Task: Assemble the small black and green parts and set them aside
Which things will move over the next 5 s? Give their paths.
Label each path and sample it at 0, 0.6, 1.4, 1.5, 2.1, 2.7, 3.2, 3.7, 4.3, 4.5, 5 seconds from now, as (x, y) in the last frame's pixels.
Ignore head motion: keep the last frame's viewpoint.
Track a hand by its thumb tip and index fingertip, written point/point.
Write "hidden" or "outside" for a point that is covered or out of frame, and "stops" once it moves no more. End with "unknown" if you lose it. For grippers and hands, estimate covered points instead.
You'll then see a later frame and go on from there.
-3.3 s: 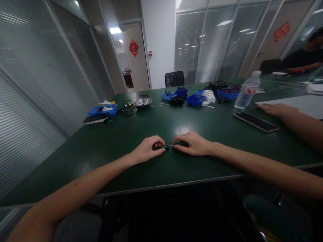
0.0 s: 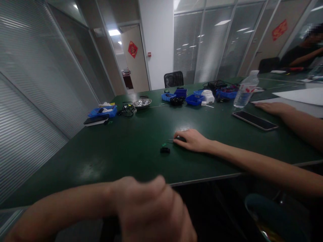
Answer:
small black plastic part: (165, 150) (143, 139) (83, 135) (83, 135) hidden hidden hidden hidden hidden hidden hidden

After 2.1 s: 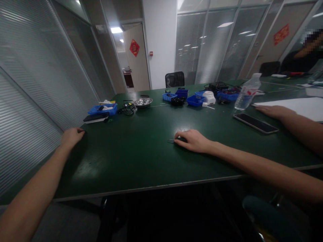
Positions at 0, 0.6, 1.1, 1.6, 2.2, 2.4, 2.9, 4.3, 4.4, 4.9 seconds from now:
small black plastic part: hidden hidden hidden hidden hidden hidden hidden (158, 142) (164, 147) (160, 145)
small green plastic part: hidden hidden hidden hidden hidden hidden hidden (161, 142) (167, 146) (164, 143)
left hand: (85, 132)/(83, 132) (85, 133)/(83, 130) (82, 132)/(82, 132) (82, 132)/(82, 132) (83, 132)/(81, 134) (82, 132)/(81, 134) (83, 132)/(81, 133) (160, 145)/(160, 143) (168, 150)/(168, 147) (164, 148)/(163, 145)

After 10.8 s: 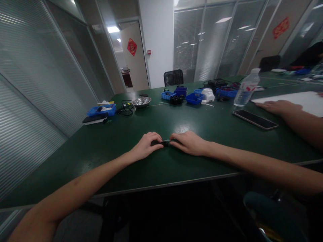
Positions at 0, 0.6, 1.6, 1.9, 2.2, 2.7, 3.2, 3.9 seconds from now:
black-handled metal pin tool: (175, 141) (176, 139) (179, 135) stops
left hand: (164, 147)/(162, 146) (164, 147)/(162, 146) (164, 148)/(164, 145) (164, 147)/(164, 145) (164, 147)/(164, 145) (164, 149)/(168, 140) (165, 150)/(173, 142) (164, 149)/(171, 145)
right hand: (171, 144)/(171, 142) (172, 141)/(172, 139) (175, 136)/(175, 135) stops

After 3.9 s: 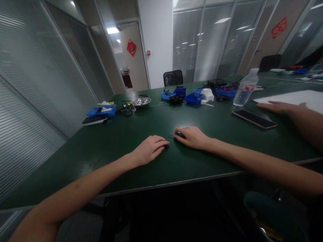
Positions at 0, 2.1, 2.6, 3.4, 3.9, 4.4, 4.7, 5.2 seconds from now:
left hand: (164, 148)/(171, 145) (79, 133)/(77, 139) (78, 133)/(77, 136) (76, 135)/(76, 135) stops

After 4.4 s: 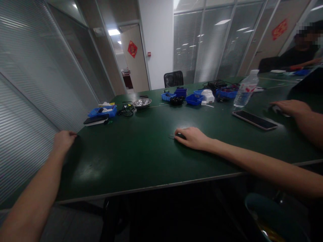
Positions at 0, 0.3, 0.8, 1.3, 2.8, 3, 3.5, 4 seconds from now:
black-handled metal pin tool: (180, 136) (180, 136) (180, 137) (179, 138) (175, 142) (175, 142) (174, 144) (173, 144)
left hand: (76, 136)/(75, 136) (76, 136)/(75, 136) (77, 136)/(75, 136) (88, 135)/(90, 133) (158, 146)/(158, 144) (158, 147)/(159, 144) (161, 147)/(161, 145) (164, 149)/(163, 146)
right hand: (176, 138)/(176, 136) (176, 138)/(176, 136) (176, 138)/(176, 136) (175, 140)/(174, 138) (171, 145)/(169, 143) (171, 145)/(169, 144) (170, 147)/(167, 145) (170, 147)/(167, 146)

